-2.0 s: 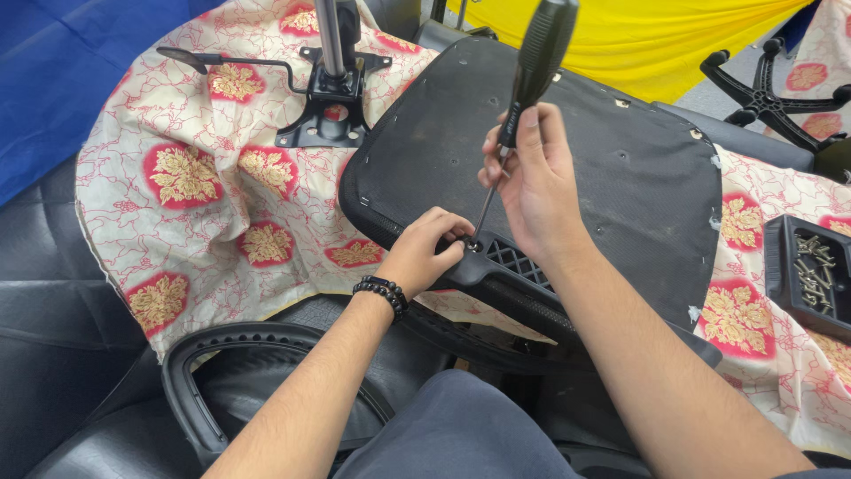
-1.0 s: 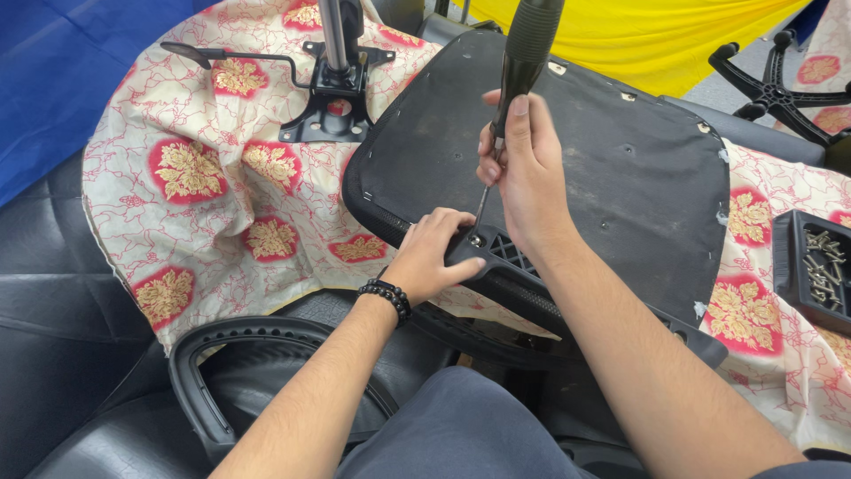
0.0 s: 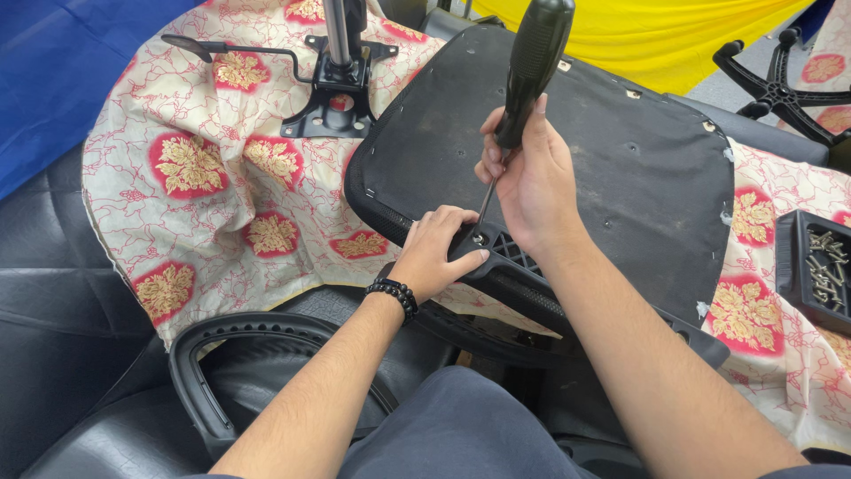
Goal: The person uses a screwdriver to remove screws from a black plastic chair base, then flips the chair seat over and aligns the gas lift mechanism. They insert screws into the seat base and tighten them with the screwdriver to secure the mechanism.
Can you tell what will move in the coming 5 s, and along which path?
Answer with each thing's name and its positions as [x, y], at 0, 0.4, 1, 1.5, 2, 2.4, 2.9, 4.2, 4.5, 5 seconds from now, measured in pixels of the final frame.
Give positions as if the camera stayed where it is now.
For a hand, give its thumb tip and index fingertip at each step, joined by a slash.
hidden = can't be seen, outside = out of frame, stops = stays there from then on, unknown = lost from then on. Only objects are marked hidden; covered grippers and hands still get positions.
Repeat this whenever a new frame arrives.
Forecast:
black-handled screwdriver: [519, 104] [537, 107] [531, 105] [542, 103] [526, 103] [531, 113] [550, 110] [576, 114] [555, 106] [582, 112]
left hand: [484, 257]/[476, 220] [483, 258]/[477, 222] [484, 257]/[478, 221] [483, 256]/[478, 222] [483, 258]/[477, 222] [484, 257]/[477, 222] [483, 260]/[478, 224] [495, 275]/[479, 218] stops
right hand: [545, 95]/[493, 126] [569, 95]/[507, 130] [568, 102]/[519, 122] [551, 105]/[525, 124] [556, 105]/[516, 125] [574, 107]/[514, 123] [567, 108]/[531, 128] [583, 99]/[548, 129] [559, 100]/[530, 108] [590, 111]/[577, 108]

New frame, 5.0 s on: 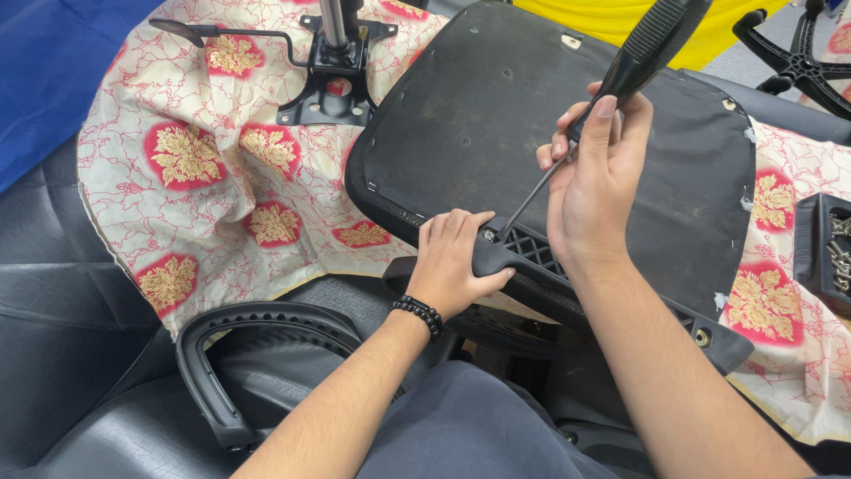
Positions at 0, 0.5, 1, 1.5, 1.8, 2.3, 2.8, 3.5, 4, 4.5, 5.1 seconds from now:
black-handled screwdriver: [600, 104] [612, 105] [578, 116] [639, 142] [602, 126] [595, 126] [580, 119] [571, 114] [585, 120] [624, 122] [556, 113]
left hand: [507, 275]/[489, 214] [507, 275]/[488, 215] [506, 276]/[487, 215] [506, 273]/[487, 216] [510, 272]/[490, 213] [496, 227]/[505, 210] [505, 227]/[492, 218] [518, 224]/[490, 215] [512, 228]/[493, 220] [482, 241]/[483, 226] [492, 242]/[490, 227]
right hand: [610, 102]/[594, 98] [609, 103]/[616, 94] [568, 128]/[566, 112] [591, 121]/[603, 167] [554, 130]/[582, 165] [538, 122]/[564, 158] [559, 125]/[544, 98] [594, 122]/[572, 104] [614, 118]/[583, 110] [640, 120]/[624, 111] [560, 127]/[559, 103]

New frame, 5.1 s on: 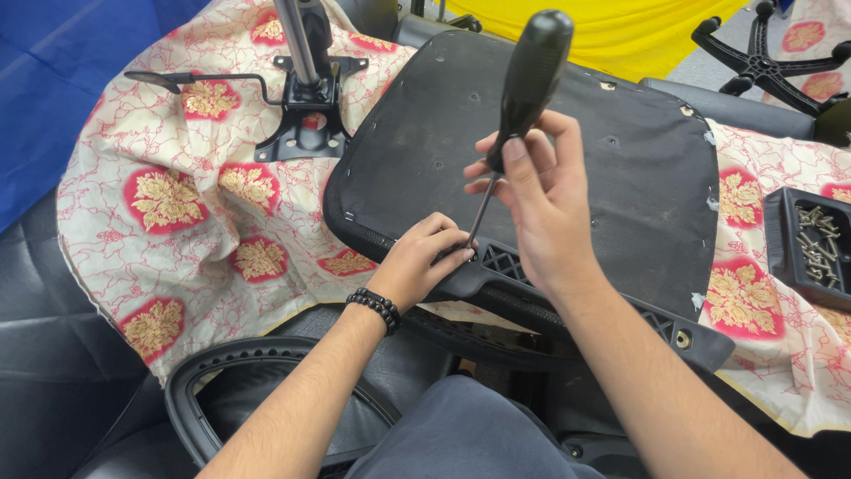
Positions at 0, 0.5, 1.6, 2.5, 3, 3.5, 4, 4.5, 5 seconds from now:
black-handled screwdriver: [511, 130] [541, 135] [616, 149] [613, 313] [614, 334] [629, 308] [626, 274] [614, 259] [610, 268]
left hand: [470, 254]/[468, 240] [466, 256]/[464, 241] [464, 260]/[464, 246] [461, 254]/[458, 247] [468, 260]/[463, 252] [468, 261]/[464, 254] [462, 255]/[457, 245] [465, 257]/[459, 248] [464, 260]/[457, 253]
right hand: [515, 144]/[513, 121] [507, 140]/[544, 119] [605, 150]/[623, 121] [622, 315]/[621, 309] [620, 333]/[598, 326] [636, 302]/[621, 299] [676, 254]/[622, 257] [677, 248]/[646, 262] [657, 264]/[649, 267]

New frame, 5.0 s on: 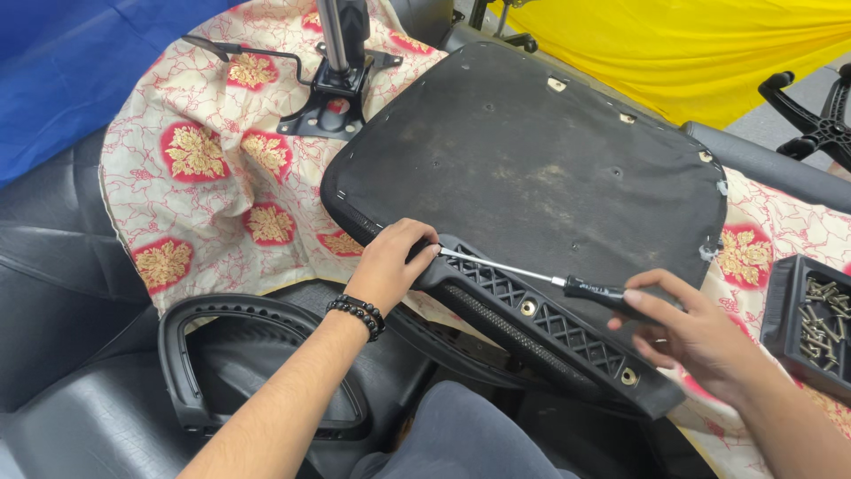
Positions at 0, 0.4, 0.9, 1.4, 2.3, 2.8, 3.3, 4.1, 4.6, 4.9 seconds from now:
black-handled screwdriver: [585, 290] [575, 305] [573, 305] [611, 264] [579, 208] [552, 187] [520, 160] [464, 128] [466, 133] [486, 111]
left hand: [435, 248]/[431, 241] [433, 247]/[432, 242] [429, 249]/[426, 247] [436, 263]/[434, 257] [419, 256]/[407, 235] [429, 254]/[427, 245] [430, 252]/[421, 248] [437, 250]/[429, 240] [443, 249]/[435, 240] [438, 245]/[434, 233]
right hand: [631, 294]/[625, 298] [595, 333]/[598, 317] [591, 316]/[595, 337] [648, 283]/[652, 263] [621, 186]/[649, 163] [584, 153]/[619, 134] [512, 141]/[547, 122] [438, 134]/[458, 116] [471, 138]/[444, 127] [510, 102]/[468, 99]

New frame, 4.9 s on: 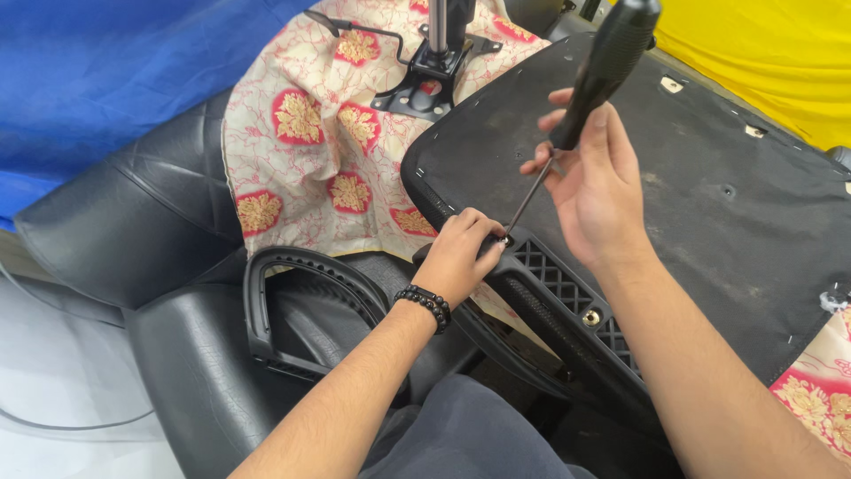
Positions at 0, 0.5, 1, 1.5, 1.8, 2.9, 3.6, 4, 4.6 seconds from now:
black-handled screwdriver: [576, 117] [574, 117] [533, 113] [541, 122] [551, 122] [565, 127] [584, 137] [568, 134] [569, 145]
left hand: [501, 247]/[500, 234] [501, 245]/[505, 225] [506, 238]/[497, 226] [511, 245]/[509, 221] [513, 247]/[511, 226] [512, 250]/[508, 238] [511, 254]/[515, 238] stops
right hand: [603, 109]/[559, 102] [606, 108]/[557, 116] [542, 129]/[533, 119] [561, 128]/[535, 127] [561, 140]/[538, 136] [589, 131]/[543, 144] [608, 139]/[554, 148] [577, 148]/[546, 148] [593, 155]/[562, 163]

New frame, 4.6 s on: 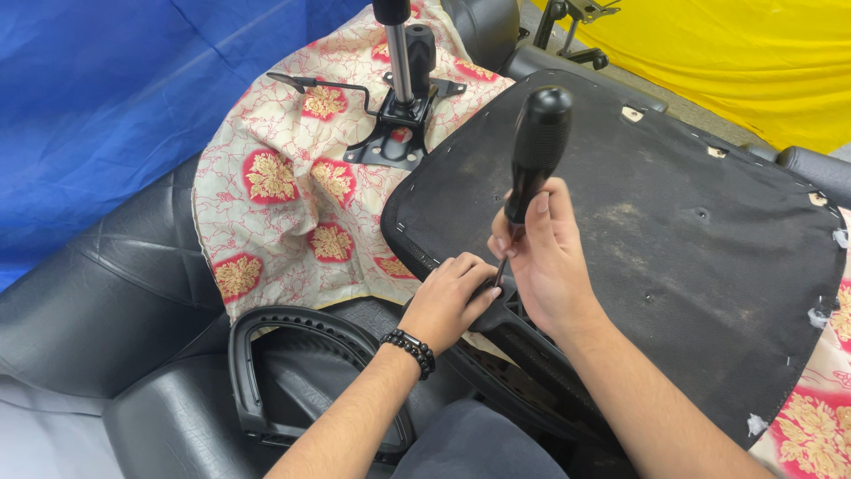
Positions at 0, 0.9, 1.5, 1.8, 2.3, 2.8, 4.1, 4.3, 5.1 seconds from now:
black-handled screwdriver: [524, 186] [546, 188] [546, 166] [528, 167] [532, 156] [516, 168] [578, 148] [570, 153] [566, 160]
small metal screw: hidden [496, 293] [495, 291] [495, 290] hidden hidden [492, 274] [492, 274] [496, 280]
left hand: [497, 294]/[491, 278] [504, 284]/[494, 276] [508, 274]/[487, 271] [503, 279]/[493, 273] [503, 275]/[489, 266] [507, 279]/[494, 270] [503, 298]/[490, 256] [502, 296]/[492, 253] [499, 288]/[493, 271]
right hand: [548, 194]/[521, 204] [580, 173]/[534, 209] [561, 172]/[532, 191] [554, 159]/[500, 187] [543, 159]/[510, 183] [545, 164]/[496, 191] [608, 142]/[564, 144] [600, 147]/[559, 151] [597, 150]/[547, 156]

